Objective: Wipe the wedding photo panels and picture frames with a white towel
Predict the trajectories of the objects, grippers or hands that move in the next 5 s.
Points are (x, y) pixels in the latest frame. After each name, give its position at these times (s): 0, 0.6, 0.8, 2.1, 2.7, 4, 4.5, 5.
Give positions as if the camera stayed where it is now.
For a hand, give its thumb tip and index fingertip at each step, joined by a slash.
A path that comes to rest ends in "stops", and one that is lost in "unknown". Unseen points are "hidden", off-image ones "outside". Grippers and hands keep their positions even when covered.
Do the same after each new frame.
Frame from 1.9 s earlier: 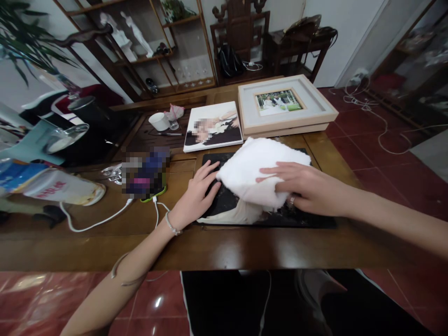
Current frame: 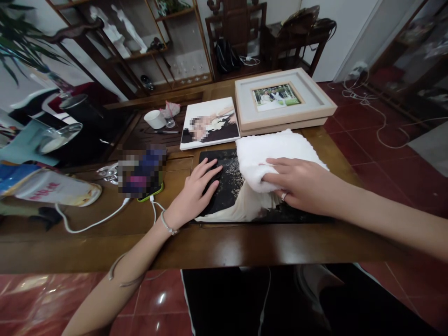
white towel: (277, 159) (278, 167) (265, 186) (285, 148) (278, 172) (271, 193) (271, 194) (263, 219)
right hand: (279, 186)/(267, 184) (275, 209)/(259, 198) (271, 231)/(253, 219) (283, 173)/(271, 173) (279, 199)/(263, 196) (274, 241)/(257, 228) (269, 243)/(252, 225) (259, 259)/(255, 256)

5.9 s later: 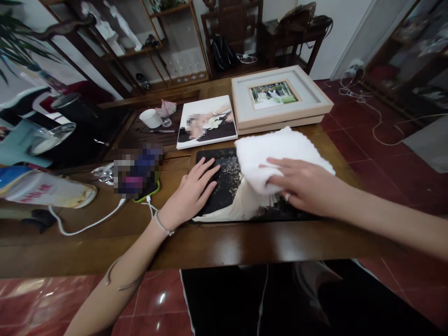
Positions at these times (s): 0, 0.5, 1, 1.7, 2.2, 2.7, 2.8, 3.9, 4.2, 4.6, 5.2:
white towel: (280, 159) (274, 196) (272, 194) (272, 161) (274, 150) (284, 151) (293, 151) (282, 183) (284, 163) (298, 169) (294, 180)
left hand: (215, 183)/(220, 167) (215, 183)/(221, 167) (215, 182)/(221, 168) (214, 181)/(222, 168) (214, 178)/(221, 167) (214, 177)/(221, 167) (214, 177)/(222, 167) (215, 177)/(221, 167) (215, 176)/(221, 166) stops
right hand: (284, 187)/(268, 184) (282, 238)/(263, 231) (287, 231)/(265, 227) (286, 189)/(267, 189) (276, 178)/(257, 173) (280, 174)/(262, 166) (285, 174)/(267, 166) (284, 211)/(266, 206) (269, 185)/(258, 178) (295, 193)/(276, 186) (297, 208)/(279, 204)

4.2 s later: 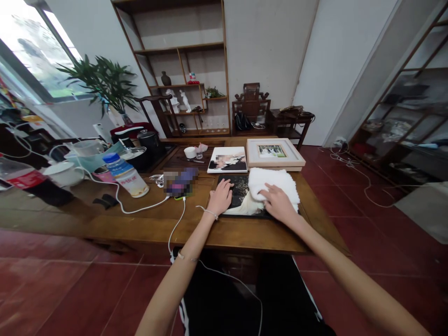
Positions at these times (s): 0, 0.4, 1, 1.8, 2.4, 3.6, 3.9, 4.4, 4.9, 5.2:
white towel: (273, 188) (281, 191) (278, 197) (281, 183) (276, 192) (273, 202) (276, 183) (269, 202) (263, 194) (262, 188)
right hand: (264, 200)/(257, 195) (279, 206)/(268, 201) (279, 215)/(269, 212) (274, 194)/(267, 190) (275, 207)/(265, 204) (273, 220)/(261, 217) (273, 196)/(265, 193) (273, 223)/(261, 221) (254, 210)/(250, 208) (253, 202)/(248, 198)

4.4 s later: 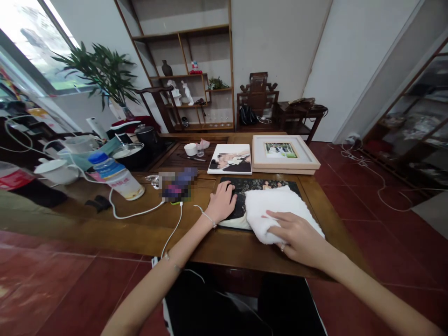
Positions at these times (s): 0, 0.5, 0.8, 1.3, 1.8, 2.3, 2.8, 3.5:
white towel: (279, 214) (271, 203) (270, 196) (259, 206) (257, 209) (273, 187) (275, 182) (277, 182)
left hand: (235, 195)/(235, 190) (235, 190)/(233, 185) (234, 191)/(235, 182) stops
right hand: (282, 240)/(268, 236) (260, 223)/(256, 219) (259, 212)/(253, 207) (254, 231)/(244, 230) (251, 234)/(242, 232) (262, 206)/(252, 202) (267, 195)/(259, 192) (266, 196)/(259, 192)

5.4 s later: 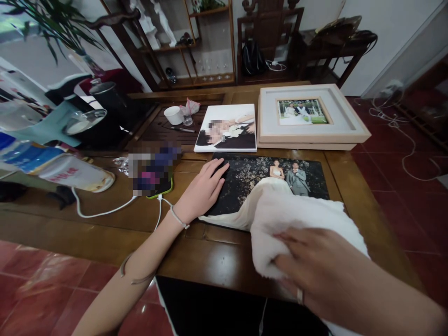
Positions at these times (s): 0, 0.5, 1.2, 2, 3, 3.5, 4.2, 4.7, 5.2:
white towel: (305, 238) (323, 215) (273, 203) (271, 206) (307, 245) (335, 276) (303, 187) (294, 178) (300, 181)
large dark wedding photo panel with white back and stand: (270, 195) (270, 195) (270, 195) (263, 205) (377, 135) (301, 190) (265, 206) (258, 200) (258, 200)
left hand: (223, 180)/(230, 166) (223, 179)/(230, 166) (222, 179)/(225, 163) (199, 156)/(204, 157) (222, 171)/(228, 161) (218, 165)/(223, 166) (216, 162)/(215, 168) (220, 176)/(210, 166) (228, 182)/(224, 163)
right hand: (281, 255)/(286, 264) (300, 232)/(293, 234) (265, 242)/(251, 237) (237, 239)/(233, 229) unknown

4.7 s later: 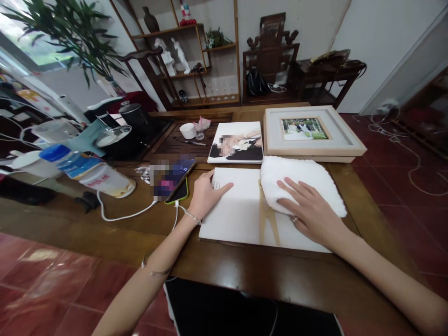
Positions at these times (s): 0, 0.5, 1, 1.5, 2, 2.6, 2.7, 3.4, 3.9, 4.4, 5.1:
white towel: (300, 187) (305, 189) (294, 179) (306, 184) (318, 233) (312, 225) (304, 198) (276, 190) (280, 233) (281, 195) (274, 192)
left hand: (232, 185)/(223, 175) (239, 191)/(234, 173) (235, 189)/(232, 173) unknown
right hand: (295, 211)/(275, 201) (303, 216)/(280, 208) (287, 200)/(268, 191) (302, 213)/(276, 205) (334, 267)/(292, 252) (325, 254)/(289, 248) (309, 225)/(280, 218) (277, 216)/(259, 211) (260, 264)/(253, 262) (268, 226)/(255, 219) (260, 221)/(247, 213)

